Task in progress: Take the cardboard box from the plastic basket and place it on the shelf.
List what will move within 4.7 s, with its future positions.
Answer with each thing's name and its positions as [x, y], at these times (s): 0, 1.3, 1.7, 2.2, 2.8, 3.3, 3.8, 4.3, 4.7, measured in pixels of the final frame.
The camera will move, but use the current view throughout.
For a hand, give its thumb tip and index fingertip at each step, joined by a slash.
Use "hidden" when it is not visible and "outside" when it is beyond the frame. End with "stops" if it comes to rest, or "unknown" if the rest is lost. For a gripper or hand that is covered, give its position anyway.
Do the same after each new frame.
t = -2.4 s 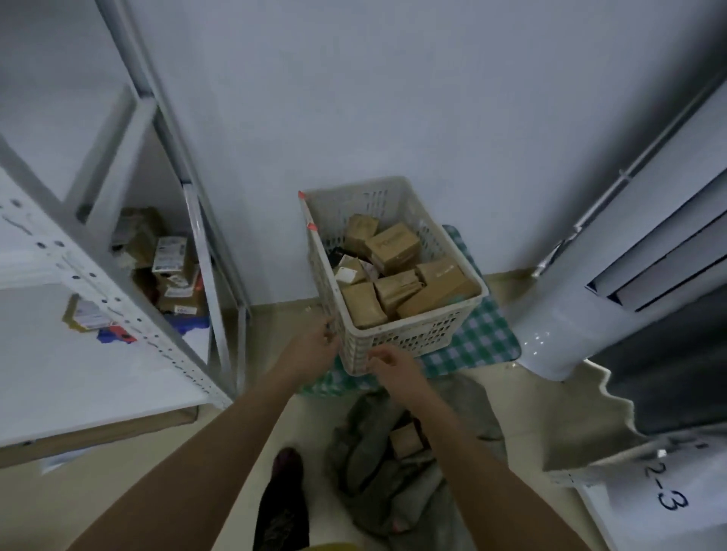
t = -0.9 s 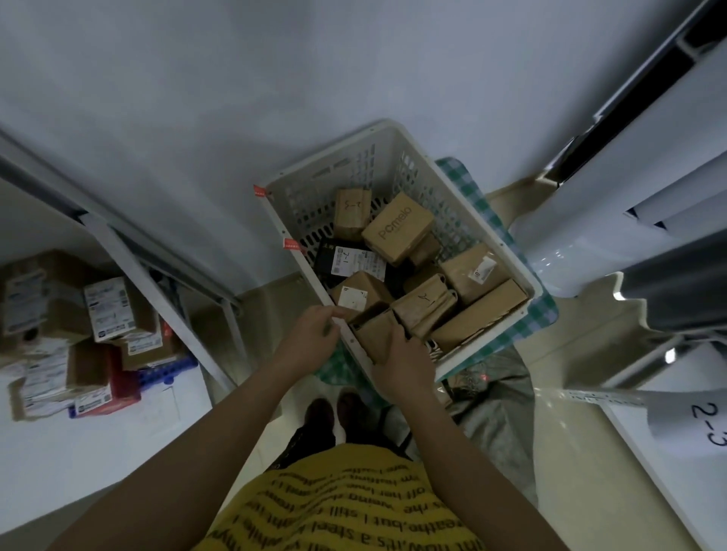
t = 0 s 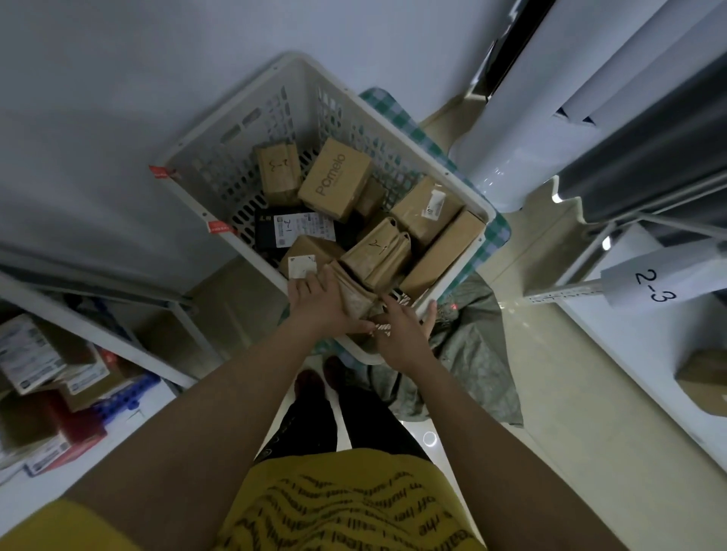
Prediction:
taped cardboard box with shipping label: [357, 299] [310, 237] [298, 234] [292, 264] [298, 281] [302, 248] [284, 222] [298, 270] [329, 324]
left hand: [374, 324]/[324, 261] [313, 281]/[247, 174] [254, 225]/[242, 214] [213, 224]/[258, 236] [226, 226]/[273, 248] [258, 238]/[254, 218] [269, 229]/[252, 215] [274, 248]/[227, 197] [235, 284]/[233, 248]
right hand: [378, 324]/[385, 288] [369, 209]/[346, 225] [340, 234]/[341, 214] [335, 301]/[333, 205] [332, 298]/[354, 190] [352, 253]/[352, 209] [337, 249]/[348, 207] [332, 282]/[332, 230] [354, 321]/[353, 294]

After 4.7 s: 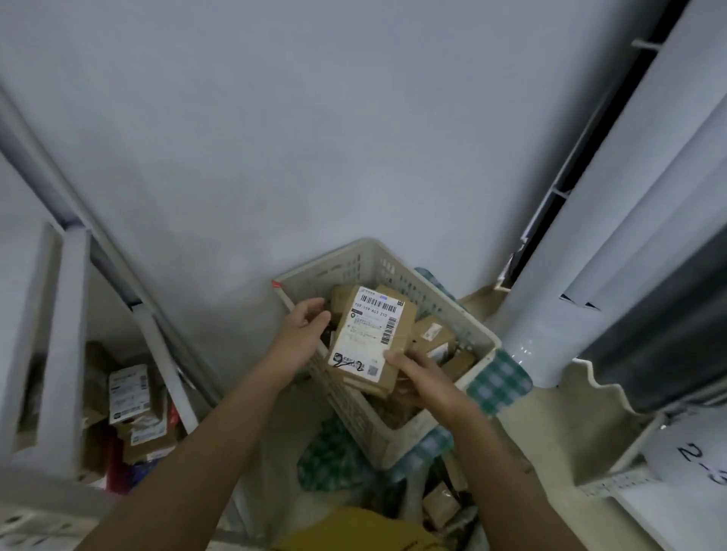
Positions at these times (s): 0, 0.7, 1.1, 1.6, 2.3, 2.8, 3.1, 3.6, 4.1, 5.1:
taped cardboard box with shipping label: [370, 339] outside outside hidden hidden hidden hidden hidden outside outside
left hand: [325, 310]/[327, 298] [437, 514]/[458, 508] outside unknown
right hand: [384, 353]/[386, 348] outside outside unknown

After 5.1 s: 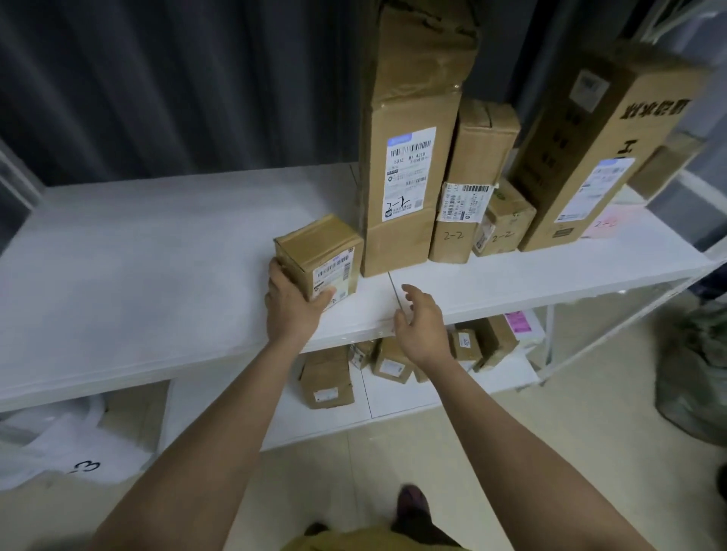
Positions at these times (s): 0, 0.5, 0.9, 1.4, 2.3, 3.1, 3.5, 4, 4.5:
taped cardboard box with shipping label: [320, 262] [316, 232] [321, 236] [321, 236] hidden hidden hidden hidden hidden
left hand: [333, 289]/[277, 259] [329, 256]/[277, 226] [311, 283]/[260, 268] [216, 471]/[222, 462] unknown
right hand: [398, 309]/[404, 285] [406, 302]/[412, 279] [393, 313]/[388, 290] [291, 424]/[270, 418] outside unknown

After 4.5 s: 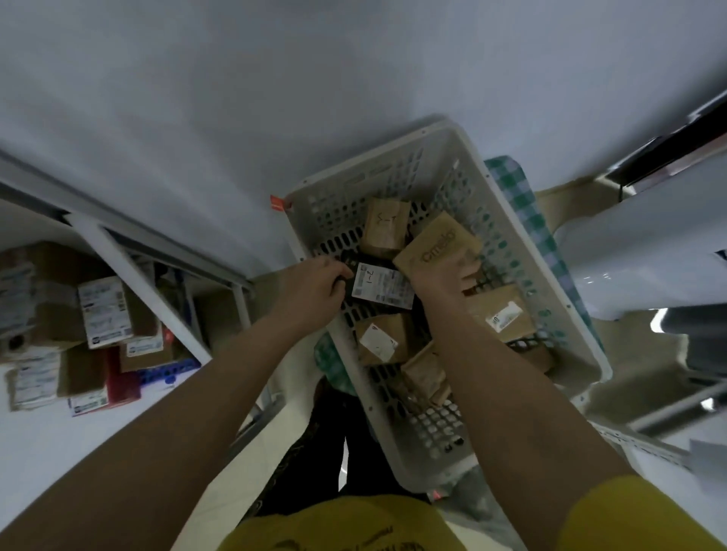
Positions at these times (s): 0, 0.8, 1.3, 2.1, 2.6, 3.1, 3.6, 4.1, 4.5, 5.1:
Pomelo cardboard box with red tape: [437, 250] [449, 226] [415, 240] [420, 247] [445, 252] [431, 253] [427, 258] [434, 249] [455, 311] [389, 507]
left hand: [337, 279]/[347, 272] [359, 240]/[362, 231] [415, 239]/[415, 253] [423, 240]/[396, 224] [402, 271]/[392, 200] [402, 233]/[392, 208] [385, 210]/[395, 219] [392, 272]/[362, 169] [460, 380]/[465, 254] outside/[352, 461]
right hand: [412, 257]/[470, 248] [420, 230]/[493, 226] [421, 285]/[443, 223] [402, 313]/[481, 186] [551, 240]/[494, 225] [569, 310]/[510, 207] [468, 334]/[540, 186] [487, 281]/[520, 210] [501, 350]/[520, 221] outside/[473, 538]

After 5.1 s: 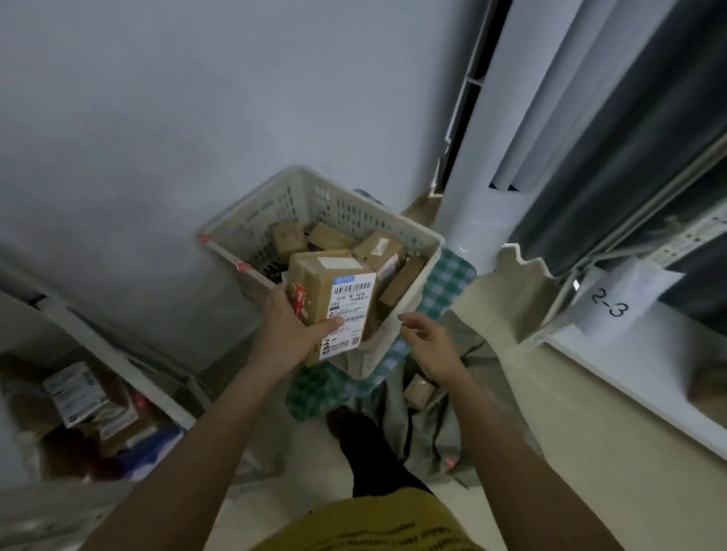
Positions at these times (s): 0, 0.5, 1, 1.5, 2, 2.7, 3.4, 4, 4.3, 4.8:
Pomelo cardboard box with red tape: [331, 306] [449, 431] [675, 522] outside outside outside [691, 402] [686, 391] [682, 387] [688, 366]
left hand: [345, 323]/[298, 289] [458, 457]/[416, 389] [698, 549]/[625, 464] outside outside outside [676, 404]/[670, 397] [666, 401]/[656, 384] [662, 403]/[652, 389] [643, 404]/[633, 391]
right hand: [403, 329]/[396, 321] [513, 496]/[503, 485] outside outside outside outside [680, 417]/[696, 404] [671, 401]/[693, 403] [667, 397]/[680, 404] [678, 379]/[689, 388]

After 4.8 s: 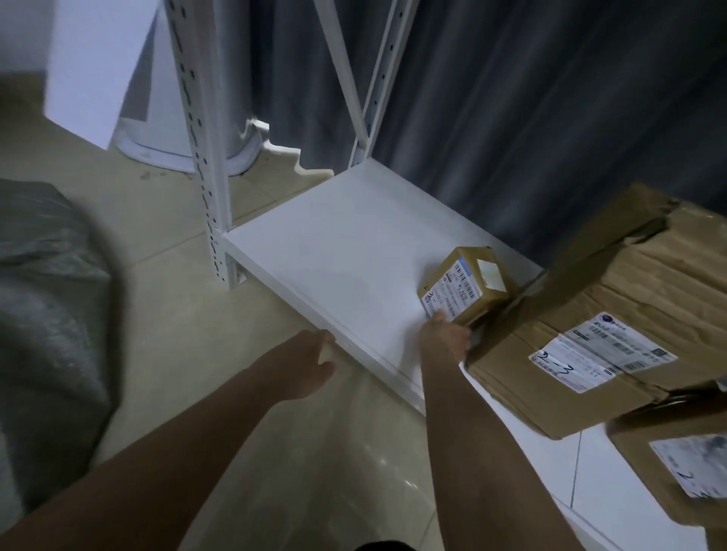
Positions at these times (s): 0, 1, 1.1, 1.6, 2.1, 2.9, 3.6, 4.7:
left hand: [337, 358]/[335, 332] outside outside unknown
right hand: [444, 314]/[469, 337] outside outside unknown

